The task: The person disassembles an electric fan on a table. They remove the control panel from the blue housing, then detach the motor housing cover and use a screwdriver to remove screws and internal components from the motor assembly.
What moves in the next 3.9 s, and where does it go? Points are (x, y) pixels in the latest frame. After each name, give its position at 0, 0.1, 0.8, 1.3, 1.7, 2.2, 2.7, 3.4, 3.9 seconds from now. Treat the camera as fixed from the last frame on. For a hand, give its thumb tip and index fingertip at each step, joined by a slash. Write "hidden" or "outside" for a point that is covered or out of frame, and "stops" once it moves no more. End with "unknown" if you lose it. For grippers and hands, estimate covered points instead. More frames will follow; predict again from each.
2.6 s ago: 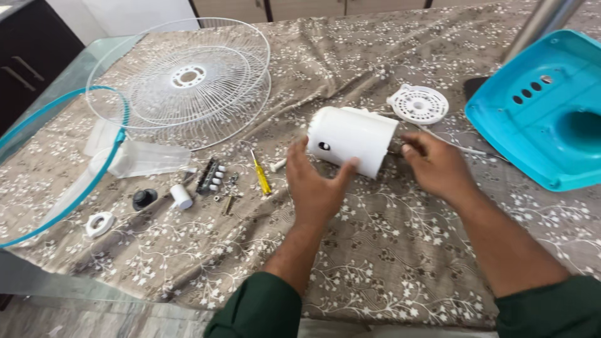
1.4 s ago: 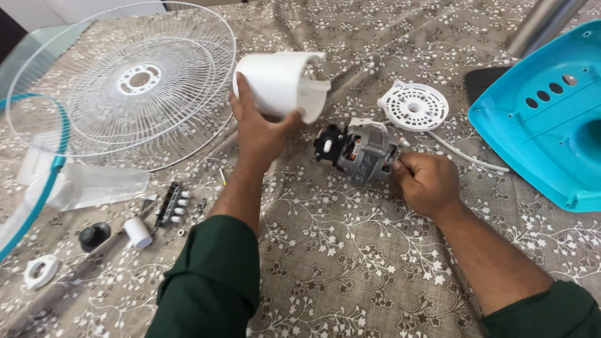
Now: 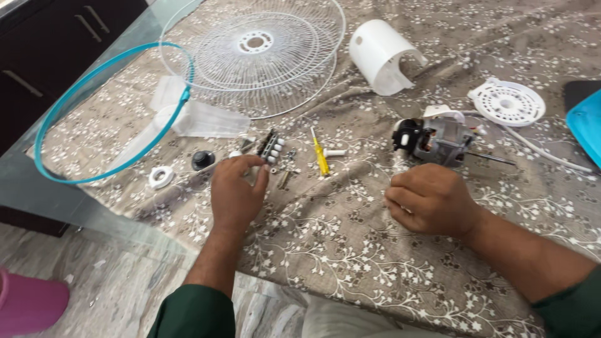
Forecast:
fan motor assembly: (438, 140) (438, 140) (438, 140) (438, 140) (438, 140) (441, 137) (447, 139) (449, 135) (444, 135)
yellow screwdriver: (320, 156) (320, 156) (336, 167) (525, 139) (537, 142) (542, 155) (559, 150) (430, 198) (421, 200)
left hand: (266, 168)/(261, 164) (245, 170)/(239, 167) (237, 180)/(231, 179) (237, 163)/(228, 169) (378, 129)/(369, 122) (387, 150)/(392, 118) (409, 167)/(407, 128) (415, 156)/(405, 124) (406, 146)/(402, 121)
right hand: (388, 201)/(391, 195) (363, 204)/(366, 191) (340, 181)/(344, 172) (514, 159)/(525, 153) (536, 158)/(528, 151) (532, 160)/(520, 170) (550, 156)/(520, 163) (435, 201)/(417, 197) (432, 198)/(410, 195)

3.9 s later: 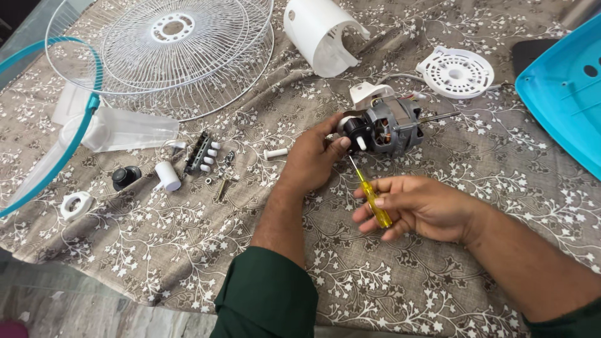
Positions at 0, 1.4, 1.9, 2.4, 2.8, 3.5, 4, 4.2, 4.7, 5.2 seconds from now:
fan motor assembly: (383, 126) (387, 127) (388, 127) (393, 129) (396, 129) (388, 124) (385, 122) stops
yellow screwdriver: (372, 195) (376, 194) (383, 196) (415, 187) (393, 178) (374, 170) (377, 188) stops
left hand: (347, 141)/(341, 113) (355, 144)/(346, 127) (357, 145)/(348, 129) (366, 151)/(348, 139) (372, 151)/(349, 141) (368, 154)/(345, 119) (358, 152)/(343, 119) (349, 150)/(341, 117) (359, 155)/(338, 117) (360, 155)/(339, 114)
right hand: (379, 198)/(358, 195) (381, 184)/(364, 190) (378, 187)/(376, 192) (396, 170)/(398, 186) (391, 185)/(404, 189) (372, 176)/(389, 180) (388, 181)/(363, 185) (384, 184)/(365, 185) (368, 193)/(374, 184) (383, 178)/(363, 187)

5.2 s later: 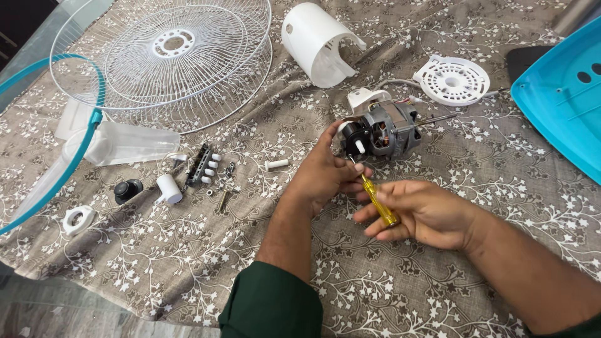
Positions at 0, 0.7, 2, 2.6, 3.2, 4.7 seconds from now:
yellow screwdriver: (375, 195) (369, 196) (360, 193) (359, 192) (357, 189) (443, 137)
left hand: (359, 165)/(337, 124) (359, 169)/(334, 122) (357, 166)/(325, 134) (352, 164)/(324, 136) (349, 161)/(327, 136) (346, 150)/(339, 158)
right hand: (383, 187)/(363, 196) (380, 189)/(365, 196) (376, 194)/(371, 193) (375, 199)/(369, 192) (371, 200)/(373, 191) (431, 149)/(423, 132)

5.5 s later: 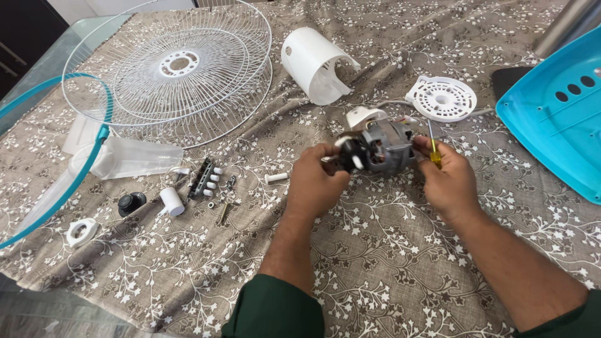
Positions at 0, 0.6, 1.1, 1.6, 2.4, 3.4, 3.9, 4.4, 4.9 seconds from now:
fan motor assembly: (378, 147) (389, 157) (386, 155) (389, 156) (382, 156) (377, 155) stops
yellow screwdriver: (434, 151) (448, 148) (446, 162) (416, 183) (401, 183) (399, 183) (397, 184) (396, 178) (393, 194)
left hand: (342, 176)/(334, 156) (343, 181)/(339, 166) (339, 176)/(332, 167) (329, 175)/(328, 161) (331, 178)/(342, 165) (316, 211)/(309, 204) (286, 215)/(271, 217) (372, 186)/(349, 143) (371, 184)/(350, 148)
right hand: (419, 159)/(414, 142) (432, 151)/(425, 147) (419, 164)/(423, 169) (392, 189)/(396, 183) (383, 198)/(386, 182) (386, 192)/(389, 187) (385, 190)/(389, 189) (398, 186)/(389, 184) (390, 189)/(378, 194)

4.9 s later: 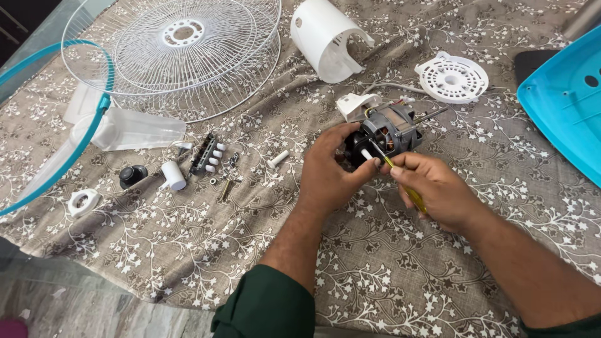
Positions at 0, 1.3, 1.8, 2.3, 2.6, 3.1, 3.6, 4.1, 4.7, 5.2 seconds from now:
yellow screwdriver: (398, 176) (405, 162) (411, 163) (412, 163) (414, 161) (415, 160) (404, 166) (407, 173) (410, 158) (414, 162)
left hand: (376, 164)/(356, 126) (368, 166)/(362, 128) (367, 171)/(358, 129) (366, 170)/(358, 129) (365, 169)/(358, 128) (367, 174)/(362, 129) (386, 163)/(383, 145) (381, 155)/(377, 138) (365, 167)/(362, 132) (365, 169)/(364, 133)
right hand: (395, 171)/(383, 175) (401, 163)/(389, 168) (407, 162)/(419, 151) (398, 172)/(425, 147) (402, 166)/(434, 145) (411, 158)/(439, 149) (396, 171)/(417, 158) (418, 165)/(400, 177) (413, 159)/(416, 156) (407, 163)/(430, 166)

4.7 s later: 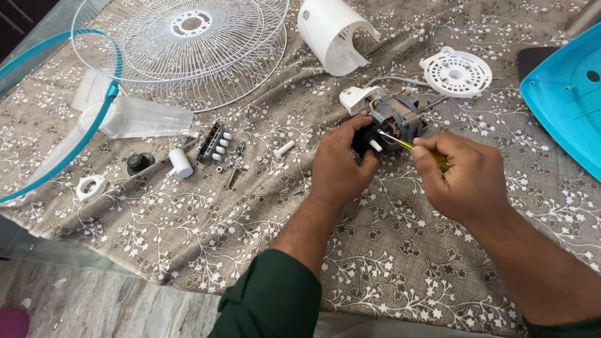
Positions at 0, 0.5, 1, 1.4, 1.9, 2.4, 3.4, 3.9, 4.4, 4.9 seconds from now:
yellow screwdriver: (414, 148) (418, 152) (414, 151) (417, 153) (415, 156) (411, 152) (418, 156) stops
left hand: (370, 157)/(367, 123) (369, 159)/(370, 124) (369, 159)/(370, 125) (370, 160)/(371, 126) (369, 161)/(372, 128) (369, 162)/(373, 128) (375, 161)/(378, 128) (399, 161)/(366, 120) (383, 161)/(367, 127) (383, 163)/(372, 130)
right hand: (417, 149)/(419, 146) (411, 153)/(434, 156) (415, 146)/(437, 134) (413, 156)/(439, 141) (408, 159)/(431, 140) (414, 152)/(431, 144) (411, 155)/(432, 143) (415, 163)/(429, 147) (418, 154)/(452, 140) (413, 159)/(444, 137)

